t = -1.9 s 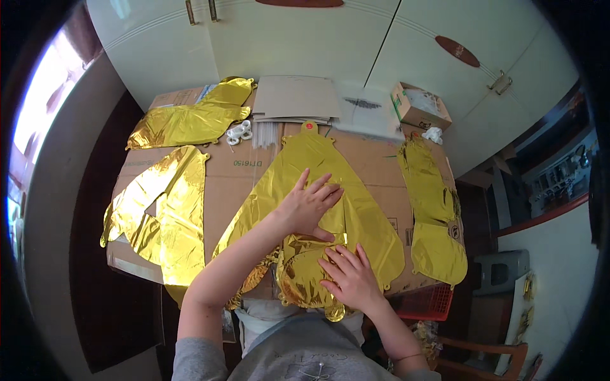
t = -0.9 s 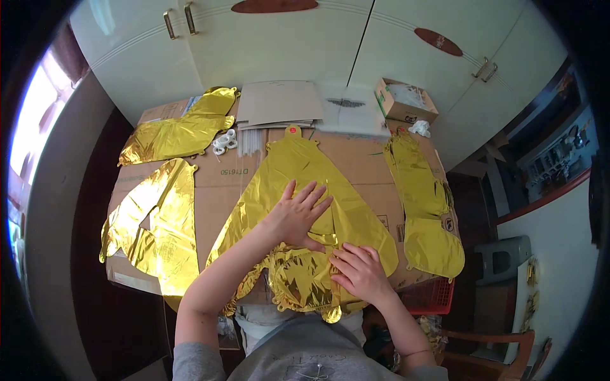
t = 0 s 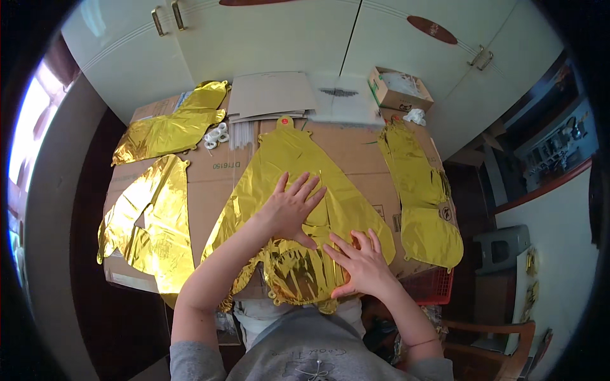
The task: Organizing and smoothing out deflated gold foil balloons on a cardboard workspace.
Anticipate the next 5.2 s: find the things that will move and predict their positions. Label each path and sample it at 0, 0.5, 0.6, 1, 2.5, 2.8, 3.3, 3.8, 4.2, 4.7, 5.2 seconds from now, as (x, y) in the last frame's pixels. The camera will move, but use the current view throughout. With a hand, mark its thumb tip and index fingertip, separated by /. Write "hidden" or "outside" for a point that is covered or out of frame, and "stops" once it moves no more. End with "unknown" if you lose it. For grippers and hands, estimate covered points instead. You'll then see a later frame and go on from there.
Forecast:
right hand: (333, 296)/(327, 247) (337, 304)/(331, 269) (339, 308)/(333, 277) (363, 309)/(371, 300) (333, 281)/(334, 270) (332, 277)/(333, 266) (331, 278)/(331, 263) (331, 281)/(330, 264) (334, 285)/(332, 269) (342, 299)/(337, 294) (344, 307)/(340, 304)

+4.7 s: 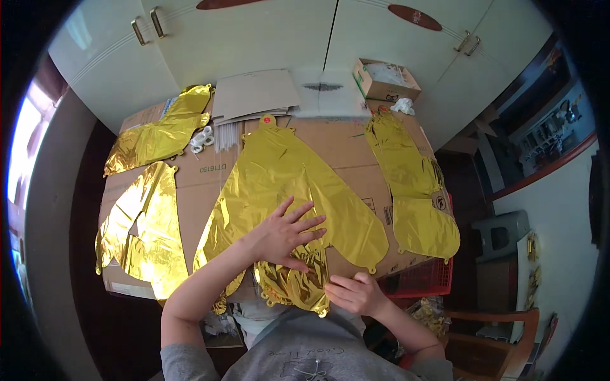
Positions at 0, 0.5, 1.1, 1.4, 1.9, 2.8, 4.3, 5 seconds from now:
left hand: (308, 271)/(323, 229) (308, 271)/(324, 229) (311, 271)/(327, 233) (313, 272)/(330, 236) (309, 273)/(324, 233) (317, 270)/(331, 230) (276, 257)/(285, 231) (284, 250)/(298, 226)
right hand: (336, 296)/(331, 292) (339, 304)/(335, 301) (330, 246)/(330, 213) (342, 243)/(354, 206) (359, 225)/(364, 210) (380, 235)/(380, 222) (285, 264)/(284, 245) (312, 232)/(314, 208)

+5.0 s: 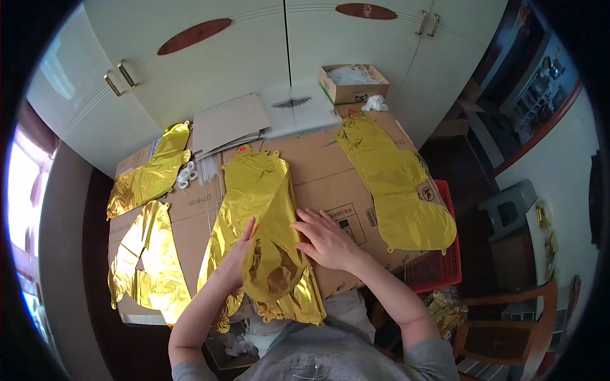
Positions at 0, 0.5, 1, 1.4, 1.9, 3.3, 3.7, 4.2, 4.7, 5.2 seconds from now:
left hand: (275, 266)/(285, 241) (275, 257)/(287, 249) (269, 268)/(279, 261) (266, 267)/(278, 259) (268, 267)/(281, 259) (286, 184)/(289, 172) (284, 185)/(286, 167) (292, 201)/(293, 184) (294, 221)/(285, 173) (296, 225)/(285, 165)
right hand: (298, 245)/(296, 222) (313, 251)/(310, 228) (324, 268)/(314, 251) (327, 267)/(310, 256) (330, 267)/(315, 257) (329, 268)/(318, 257) (328, 268)/(318, 258) (328, 267)/(319, 258) (329, 267)/(320, 259) (332, 267)/(324, 262)

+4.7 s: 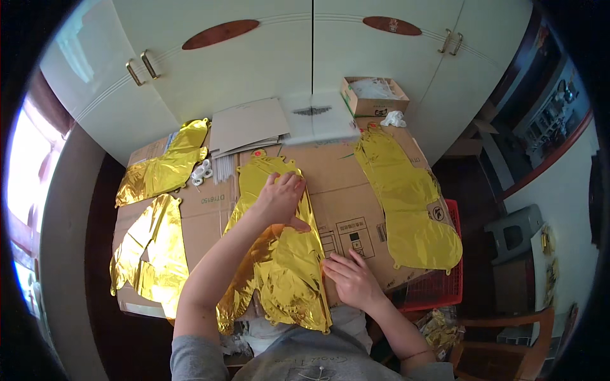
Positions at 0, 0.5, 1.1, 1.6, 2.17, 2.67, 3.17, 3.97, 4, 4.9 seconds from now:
right hand: (335, 277)/(327, 269) (338, 278)/(330, 272) (319, 205)/(305, 202) (328, 215)/(314, 212) (334, 241)/(322, 237) (337, 257)/(325, 251) (342, 272)/(329, 266) (325, 250)/(319, 236) (321, 244)/(317, 229) (321, 252)/(316, 232)

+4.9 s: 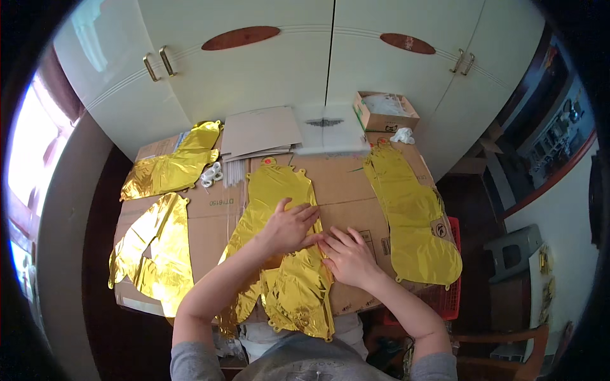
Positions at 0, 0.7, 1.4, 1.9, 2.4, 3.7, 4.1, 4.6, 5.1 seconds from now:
left hand: (321, 238)/(315, 212) (311, 224)/(310, 187) (312, 217)/(307, 188) (316, 223)/(307, 186) (317, 206)/(309, 176) (312, 188)/(295, 154) (313, 188)/(296, 152) (312, 188)/(296, 153) (316, 221)/(313, 188)
right hand: (326, 261)/(322, 242) (326, 261)/(323, 241) (327, 261)/(320, 244) (327, 261)/(320, 245) (328, 260)/(320, 245) (333, 219)/(318, 218) (340, 239)/(324, 239) (347, 260)/(330, 257) (345, 259)/(329, 255)

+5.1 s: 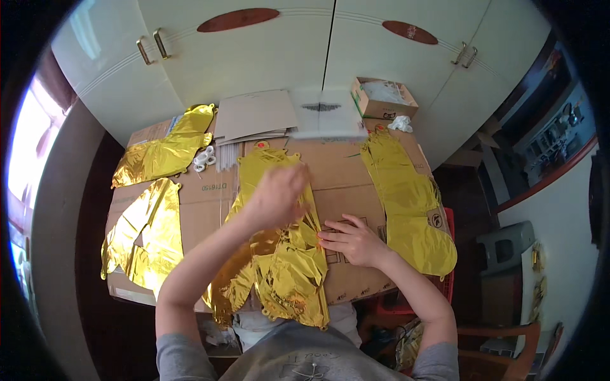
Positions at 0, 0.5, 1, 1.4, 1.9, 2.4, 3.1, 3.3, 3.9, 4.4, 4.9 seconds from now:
left hand: (310, 207)/(307, 173) (308, 275)/(312, 230) (308, 276)/(311, 232) (308, 276)/(309, 233) (308, 276)/(310, 233) (308, 276)/(311, 233) (316, 277)/(318, 238) (314, 271)/(316, 237) (315, 265)/(317, 229) (315, 236)/(310, 200) (317, 221)/(307, 186)
right hand: (339, 247)/(323, 242) (336, 247)/(323, 240) (336, 250)/(324, 246) (323, 252)/(325, 249) (322, 260)/(326, 249) (326, 271)/(326, 248) (326, 269)/(324, 249) (328, 268)/(324, 253) stops

